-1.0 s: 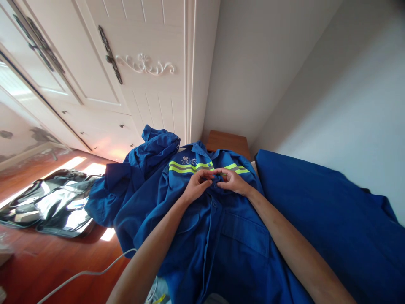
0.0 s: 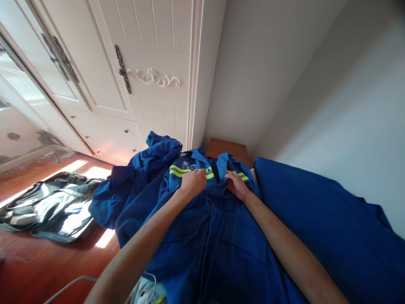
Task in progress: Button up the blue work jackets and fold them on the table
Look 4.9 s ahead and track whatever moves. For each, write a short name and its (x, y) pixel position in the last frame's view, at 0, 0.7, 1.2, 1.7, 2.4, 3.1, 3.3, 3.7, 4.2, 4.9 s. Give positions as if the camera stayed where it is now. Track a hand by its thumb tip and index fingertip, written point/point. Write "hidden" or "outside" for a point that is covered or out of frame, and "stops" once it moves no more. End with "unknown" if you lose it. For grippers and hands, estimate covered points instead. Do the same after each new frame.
left hand: (204, 177)/(206, 176) (210, 168)/(213, 168) (212, 168)/(212, 166) (216, 165)/(211, 165) (220, 175)/(220, 162) (213, 172)/(215, 162) (213, 173)/(216, 162) (214, 172)/(215, 163) (214, 168)/(214, 163) (215, 169)/(215, 164)
right hand: (224, 176)/(226, 177) (221, 177)/(225, 178) (220, 178)/(220, 169) (218, 175)/(218, 164) (218, 174)/(218, 165) (223, 175)/(222, 159) (222, 176)/(215, 165) (218, 173)/(216, 167) stops

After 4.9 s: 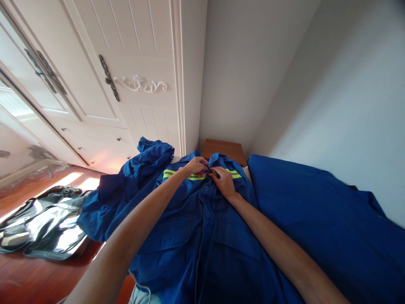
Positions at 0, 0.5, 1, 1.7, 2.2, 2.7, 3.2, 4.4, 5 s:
left hand: (207, 170)/(208, 165) (211, 174)/(208, 164) (211, 174)/(208, 167) (211, 172)/(206, 168) (208, 172)/(201, 169) (208, 173)/(201, 171) (207, 173)/(202, 170) (210, 177)/(205, 173) (209, 176)/(204, 173)

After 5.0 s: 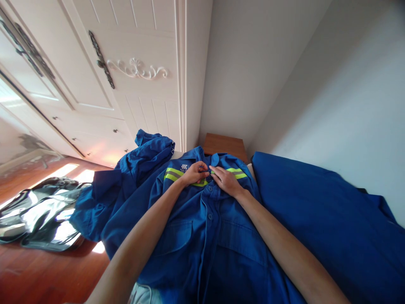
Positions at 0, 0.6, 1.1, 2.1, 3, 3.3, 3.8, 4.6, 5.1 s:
left hand: (212, 174)/(206, 170) (210, 173)/(207, 172) (212, 173)/(211, 172) (210, 173)/(206, 174) (212, 173)/(210, 172) (210, 171)/(209, 174) (209, 172)/(209, 173) (208, 166)/(209, 163) (200, 165)/(207, 161)
right hand: (212, 175)/(206, 167) (213, 172)/(211, 165) (213, 170)/(213, 164) (212, 171)/(213, 165) (213, 169)/(213, 165) (212, 171)/(212, 165) (212, 171)/(209, 166) (215, 166)/(215, 161) (212, 171)/(212, 166)

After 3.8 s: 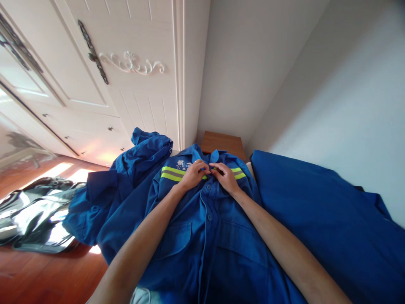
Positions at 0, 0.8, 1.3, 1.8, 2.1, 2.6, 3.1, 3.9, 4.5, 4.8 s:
left hand: (208, 171)/(209, 173) (207, 166)/(208, 162) (199, 164)/(206, 160) (199, 160)/(198, 153) (195, 161)/(197, 156) (196, 161)/(197, 160) (195, 160)/(194, 165) (194, 143)/(192, 143) (178, 147)/(183, 145) (200, 147)/(196, 147)
right hand: (212, 170)/(208, 166) (214, 165)/(214, 160) (211, 170)/(212, 165) (222, 159)/(218, 149) (223, 154)/(216, 143) (226, 153)/(224, 153) (238, 146)/(234, 147) unknown

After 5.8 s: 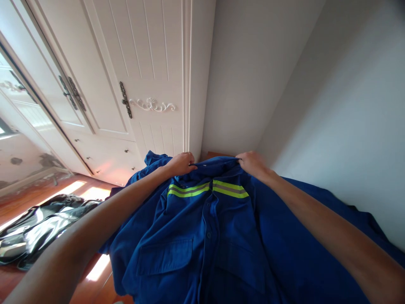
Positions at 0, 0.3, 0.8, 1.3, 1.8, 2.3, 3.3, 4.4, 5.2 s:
blue work jacket with yellow reflective stripes: (209, 234) (209, 234) (209, 235) (208, 235) (208, 238) (207, 239) (209, 243) (210, 245) (209, 239)
left hand: (196, 167)/(193, 167) (197, 168)/(203, 162) (199, 164)/(194, 162) (198, 158)/(192, 157) (200, 144)/(188, 148) (180, 167)/(188, 159) (219, 177)/(216, 179) (196, 177)/(203, 172) (208, 170)/(206, 168)
right hand: (239, 160)/(236, 164) (240, 163)/(234, 165) (221, 160)/(221, 161) (225, 164)/(221, 157) (236, 154)/(234, 155) (229, 161)/(224, 155) (229, 174)/(229, 173) (228, 171)/(220, 169) (227, 166)/(224, 161)

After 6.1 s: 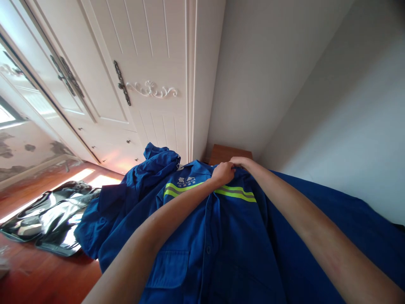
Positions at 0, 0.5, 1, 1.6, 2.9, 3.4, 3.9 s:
blue work jacket with yellow reflective stripes: (208, 247) (209, 246) (209, 247) (210, 248) (207, 252) (198, 289) outside
left hand: (234, 170)/(236, 171) (202, 162)/(197, 164) (191, 168)/(187, 165) (175, 186)/(170, 184) unknown

